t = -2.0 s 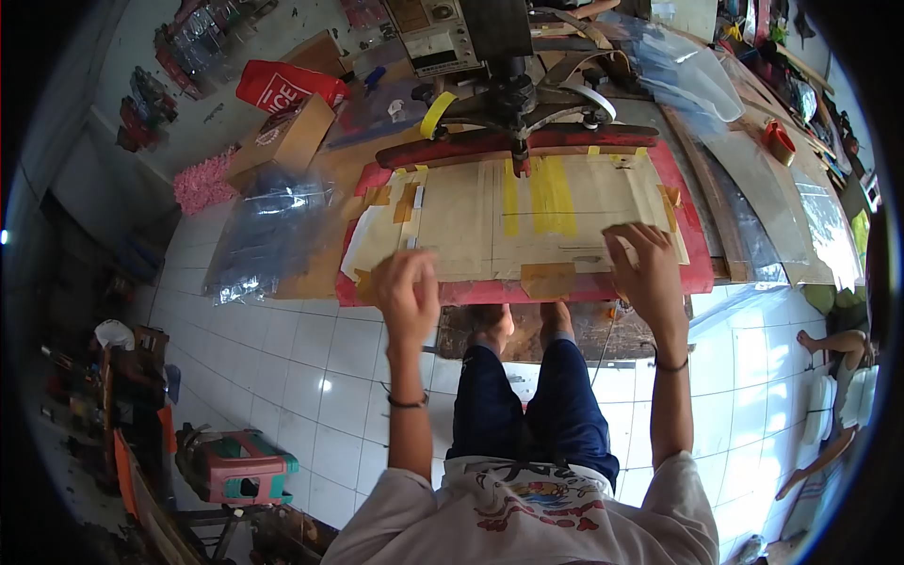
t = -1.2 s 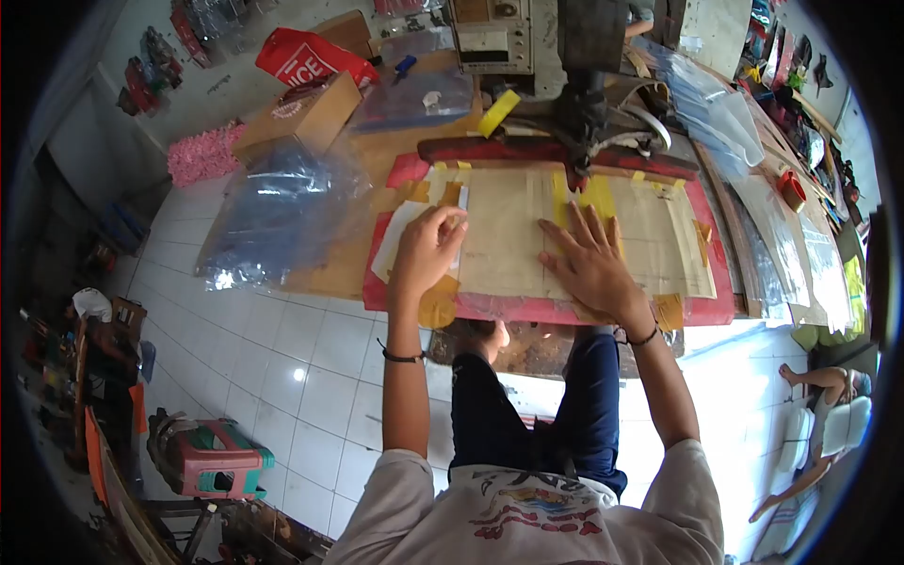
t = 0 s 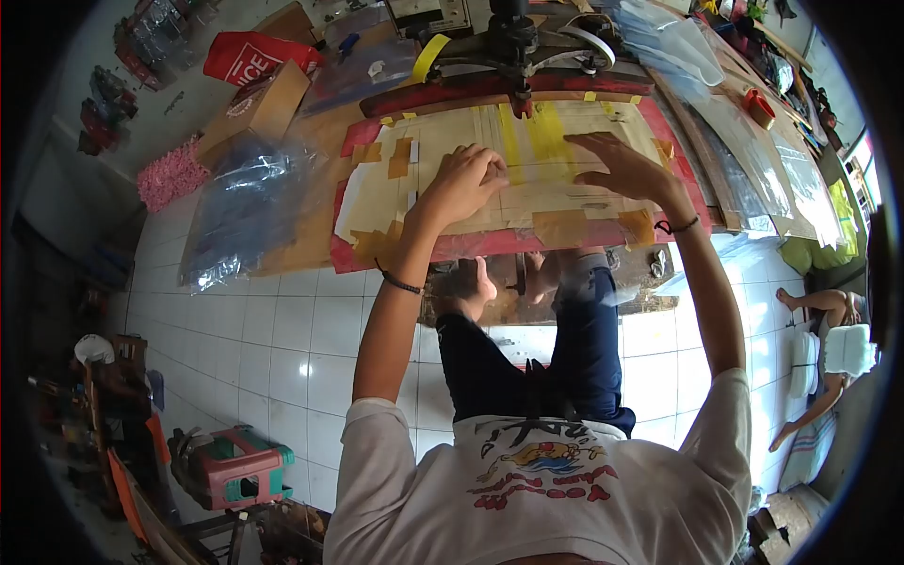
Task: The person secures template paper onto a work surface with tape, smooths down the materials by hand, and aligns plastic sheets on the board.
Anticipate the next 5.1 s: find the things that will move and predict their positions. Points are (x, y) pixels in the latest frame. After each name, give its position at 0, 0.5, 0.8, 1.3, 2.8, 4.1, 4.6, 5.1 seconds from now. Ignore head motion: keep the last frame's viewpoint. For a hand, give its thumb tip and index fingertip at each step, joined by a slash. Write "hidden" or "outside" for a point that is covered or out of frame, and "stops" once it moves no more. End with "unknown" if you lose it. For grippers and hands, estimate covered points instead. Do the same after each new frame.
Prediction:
clear plastic sheet: (530, 226) (519, 227) (374, 216) (223, 156) hidden hidden hidden hidden
clear plastic sheet: hidden hidden hidden hidden (744, 191) (736, 173) (738, 176) (739, 182)
left hand: (502, 181)/(495, 167) (463, 206)/(455, 204) (286, 205)/(286, 206) (149, 209)/(152, 199) (575, 261)/(596, 258) (696, 111)/(699, 94) (690, 113)/(693, 91) (692, 119)/(695, 93)
right hand: (584, 178)/(572, 140) (562, 181)/(555, 175) (555, 188)/(546, 173) (689, 135)/(685, 123) (691, 144)/(691, 127) (704, 103)/(697, 85) stops

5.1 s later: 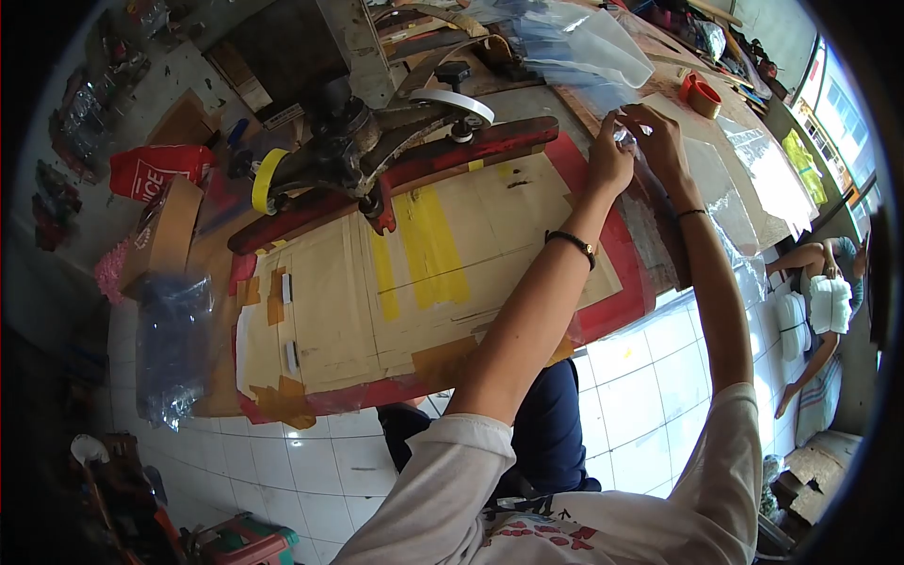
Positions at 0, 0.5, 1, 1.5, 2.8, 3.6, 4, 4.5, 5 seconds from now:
clear plastic sheet: (689, 212) (686, 211) (657, 219) (689, 227) (517, 469) (443, 506) (403, 536) outside (412, 514)
left hand: (619, 143)/(619, 109) (617, 140)/(615, 107) (606, 114)/(627, 124) (595, 133)/(605, 125) (482, 487)/(465, 468) (453, 543)/(449, 515) (333, 539)/(339, 531) (185, 560)/(199, 543) (99, 413)/(132, 384)
right hand: (627, 121)/(624, 107) (631, 125)/(621, 104) (634, 146)/(623, 134) (767, 295)/(765, 280) (518, 465)/(512, 463) (454, 520)/(451, 520) (461, 533)/(446, 512) (529, 494)/(507, 480) (779, 340)/(672, 310)

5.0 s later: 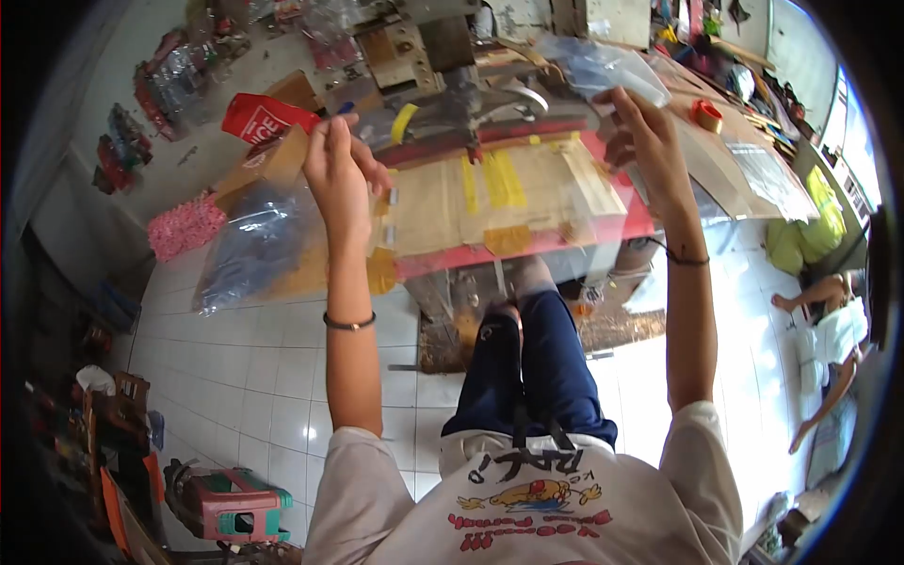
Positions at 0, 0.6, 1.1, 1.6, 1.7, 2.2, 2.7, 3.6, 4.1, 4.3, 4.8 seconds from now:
clear plastic sheet: (501, 205) (531, 202) (508, 244) (501, 242) (499, 237) (491, 228) (487, 222) stops
left hand: (336, 116)/(361, 121) (430, 161)/(426, 140) (434, 232)/(422, 211) (455, 224)/(432, 199) (452, 218)/(429, 196) (436, 203)/(417, 184) (437, 189)/(409, 169) (428, 187)/(402, 167) stops
right hand: (621, 88)/(597, 106) (639, 151)/(629, 133) (582, 206)/(588, 180) (551, 190)/(555, 170) (537, 194)/(537, 173) (517, 184)/(519, 162) (519, 170)/(523, 153) stops

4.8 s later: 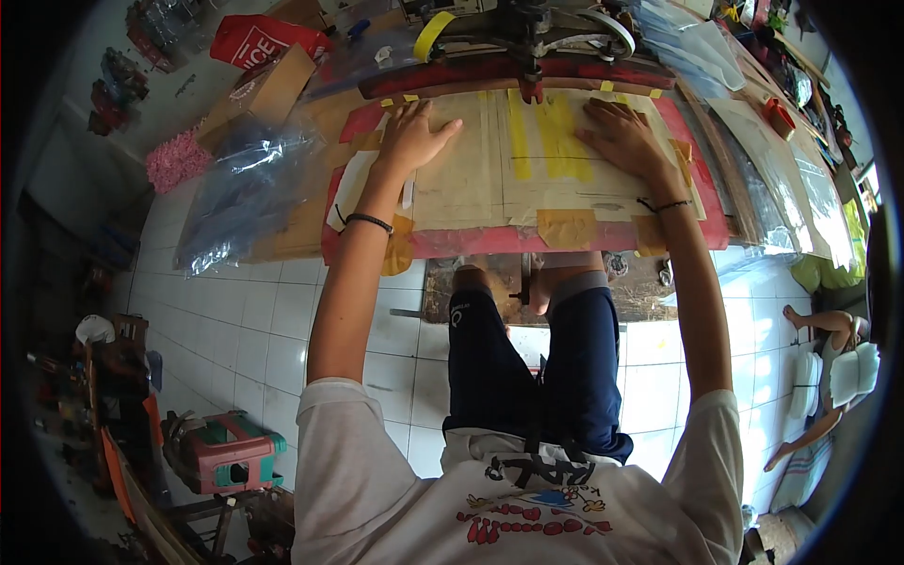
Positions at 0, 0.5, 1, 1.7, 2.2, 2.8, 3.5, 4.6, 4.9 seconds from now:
left hand: (459, 123)/(426, 98) (447, 131)/(424, 103) (445, 176)/(424, 145) (418, 258)/(410, 229) (502, 338)/(499, 317) (509, 353)/(501, 325) (505, 356)/(498, 338) (501, 356)/(493, 342) (502, 361)/(496, 347)
right hand: (582, 132)/(592, 105) (589, 127)/(594, 111) (601, 128)/(599, 121) (664, 256)/(681, 233) (509, 342)/(508, 324) (516, 369)/(519, 366) (513, 372)/(514, 366) (508, 369)/(514, 367) (514, 356)/(512, 354)

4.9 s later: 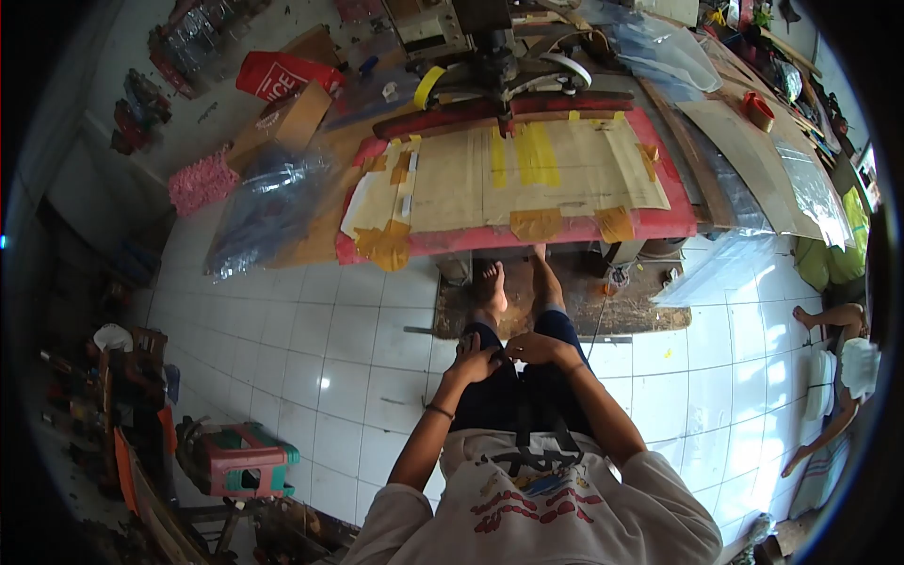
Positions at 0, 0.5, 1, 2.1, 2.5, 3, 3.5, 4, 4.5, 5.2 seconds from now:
clear plastic sheet: (511, 184) (511, 184) (512, 192) (515, 213) (516, 220) (520, 204) (517, 192) (519, 200) (517, 206) (521, 191)
left hand: (500, 360)/(495, 349) (418, 182)/(412, 164) (425, 194)/(420, 169) (524, 186)/(515, 158) (529, 189)/(524, 163) (517, 186)/(511, 171) (483, 168)/(478, 162) (523, 193)/(516, 162) (483, 192)/(464, 165) (466, 145)/(430, 128)
right hand: (510, 354)/(509, 354) (521, 198)/(516, 172) (515, 203)/(511, 172) (571, 198)/(551, 157) (570, 201)/(542, 164) (563, 194)/(546, 175) (611, 152)/(606, 149) (531, 190)/(526, 168) (577, 178)/(584, 150) (551, 141)/(563, 118)

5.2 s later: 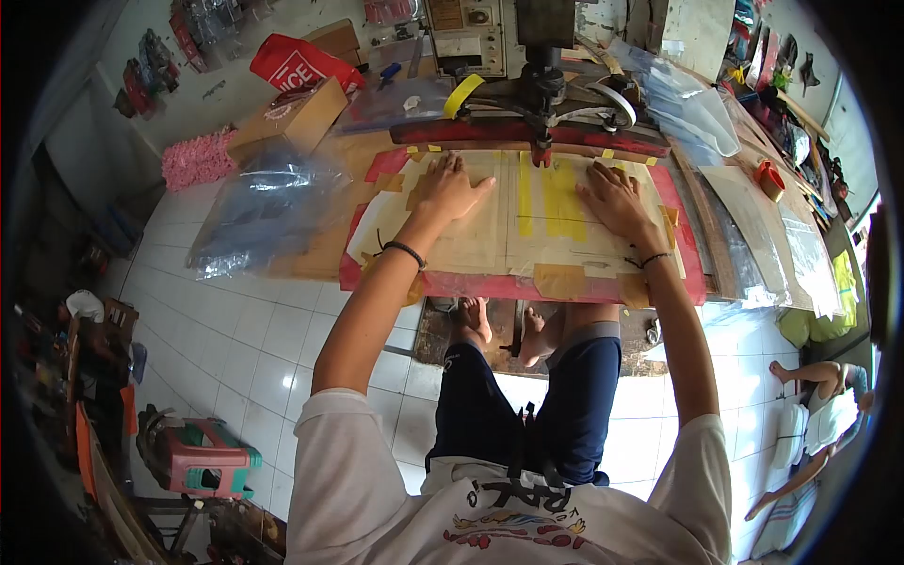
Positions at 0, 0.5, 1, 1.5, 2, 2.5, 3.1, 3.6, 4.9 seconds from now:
left hand: (492, 180)/(455, 154) (488, 178)/(452, 151) (472, 180)/(450, 151) (466, 177)/(446, 152) (464, 178)/(452, 154) (462, 205)/(448, 178) (461, 202)/(455, 185) (460, 210)/(452, 189) (496, 402)/(503, 389)
right hand: (580, 191)/(594, 167) (577, 186)/(588, 166) (584, 178)/(589, 166) (587, 180)/(592, 169) (590, 184)/(594, 170) (592, 187)/(596, 192) (577, 209)/(580, 197) (579, 211)/(577, 191) (504, 420)/(508, 418)

